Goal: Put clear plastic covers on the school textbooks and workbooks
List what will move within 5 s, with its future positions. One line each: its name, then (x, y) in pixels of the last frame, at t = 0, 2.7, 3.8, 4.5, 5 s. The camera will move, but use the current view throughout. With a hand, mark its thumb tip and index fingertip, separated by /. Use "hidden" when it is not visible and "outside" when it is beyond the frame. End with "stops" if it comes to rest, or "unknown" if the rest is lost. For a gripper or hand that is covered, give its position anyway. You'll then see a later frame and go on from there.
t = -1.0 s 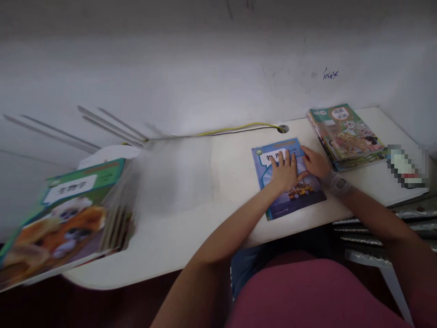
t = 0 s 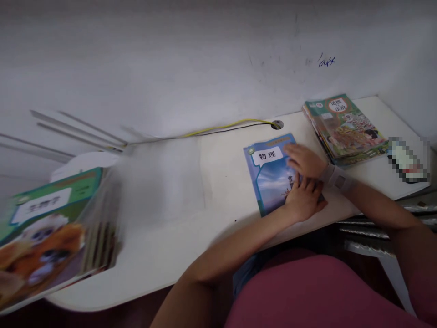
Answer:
blue physics textbook: (281, 174) (345, 123) stops
clear plastic book cover: hidden hidden (172, 179) (258, 153) (273, 170)
left hand: (327, 202)/(322, 184) (345, 136)/(340, 131) (182, 199)/(179, 191) (224, 213)/(228, 194) (197, 231)/(205, 217)
right hand: (289, 162)/(281, 153) (299, 168)/(299, 159) (306, 170)/(302, 164) (256, 205)/(269, 176) (314, 200)/(302, 192)

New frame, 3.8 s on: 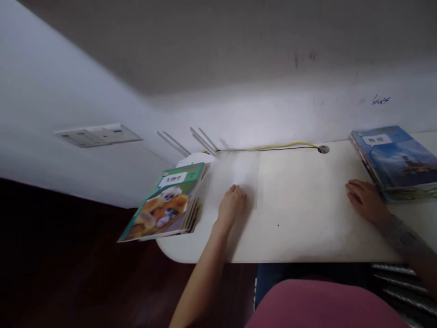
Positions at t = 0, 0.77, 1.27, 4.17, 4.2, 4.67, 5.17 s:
green biology textbook with monkeys: (166, 200) (166, 200) (166, 200) hidden hidden (277, 195) (278, 191)
clear plastic book cover: (234, 180) (300, 173) (309, 190) (292, 191) stops
left hand: (243, 195)/(241, 189) (292, 204)/(295, 191) (251, 223)/(257, 213) (265, 201)/(257, 189) (262, 202)/(256, 190) (251, 213)/(258, 200) (243, 217)/(246, 202)
right hand: (350, 194)/(345, 187) (304, 211)/(322, 186) (359, 225)/(345, 213) unknown

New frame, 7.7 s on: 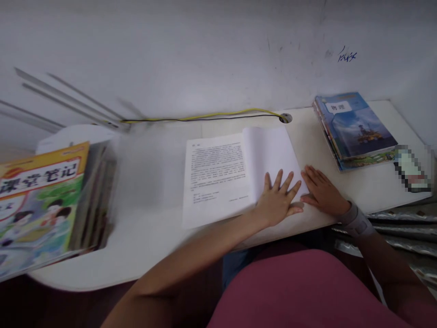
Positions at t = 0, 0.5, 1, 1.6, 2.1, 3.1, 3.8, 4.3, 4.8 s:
green biology textbook with monkeys: (247, 173) (246, 172) (245, 172) (246, 173) (246, 172) (249, 170) (250, 168) (253, 168) (255, 167)

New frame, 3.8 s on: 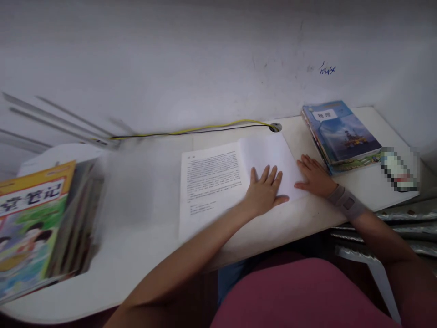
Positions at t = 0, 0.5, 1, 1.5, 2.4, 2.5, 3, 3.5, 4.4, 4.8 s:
green biology textbook with monkeys: (242, 179) (245, 179) (247, 177) (248, 176) (249, 175) (250, 176) (251, 175) stops
left hand: (289, 198)/(282, 174) (290, 197)/(284, 173) (292, 196)/(286, 172) (294, 194)/(286, 171) (297, 195)/(289, 171) (297, 194)/(289, 170) (294, 196)/(285, 170) (297, 195)/(286, 169) (251, 187)/(235, 167) (216, 206)/(204, 188)
right hand: (294, 185)/(297, 162) (294, 185)/(297, 162) (293, 186)/(297, 162) (294, 186)/(296, 163) (293, 186)/(297, 162) (294, 186)/(297, 162) (293, 186)/(297, 162) (293, 186)/(297, 162) (296, 184)/(298, 162) (278, 199)/(271, 182)

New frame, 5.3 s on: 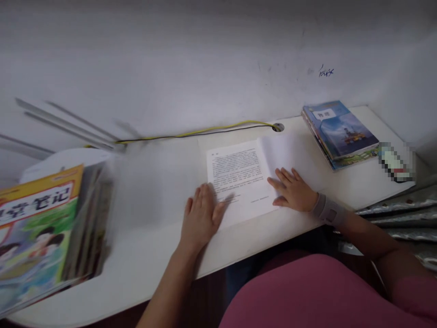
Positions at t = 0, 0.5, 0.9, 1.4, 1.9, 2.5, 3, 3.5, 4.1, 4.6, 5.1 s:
green biology textbook with monkeys: (264, 174) (264, 173) (265, 172) (266, 173) (268, 173) (267, 174) (267, 174) (296, 162) (294, 166) stops
clear plastic book cover: (264, 174) (264, 174) (264, 174) (264, 174) (264, 174) (264, 174) (264, 174) (264, 174) (252, 178) stops
left hand: (221, 204)/(207, 186) (221, 206)/(206, 187) (221, 205)/(206, 188) (221, 206)/(207, 187) (223, 204)/(210, 188) (218, 194)/(218, 185) (223, 193)/(226, 192) (287, 164)/(290, 160) (276, 200)/(267, 181) stops
right hand: (272, 205)/(268, 180) (276, 202)/(274, 176) (277, 202)/(275, 176) (279, 202)/(277, 176) (282, 200)/(278, 176) (271, 203)/(266, 185) (269, 204)/(264, 186) (320, 143)/(284, 156) (315, 161)/(306, 155) (312, 165)/(310, 152) (311, 163)/(309, 149)

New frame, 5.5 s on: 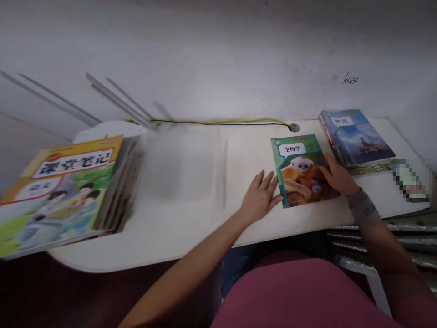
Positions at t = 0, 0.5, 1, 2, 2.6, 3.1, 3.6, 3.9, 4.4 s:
green biology textbook with monkeys: (304, 169) (300, 171) (290, 171) (286, 172) (286, 173) (288, 173) stops
clear plastic book cover: (260, 173) (257, 174) (238, 173) (232, 178) (234, 179) (232, 180) stops
right hand: (321, 167)/(322, 152) (284, 187)/(276, 166) (259, 194)/(252, 177) (255, 199)/(245, 191) (263, 175)/(257, 163) (269, 176)/(265, 162) (261, 211)/(251, 196) (265, 205)/(257, 190) (259, 208)/(254, 190)

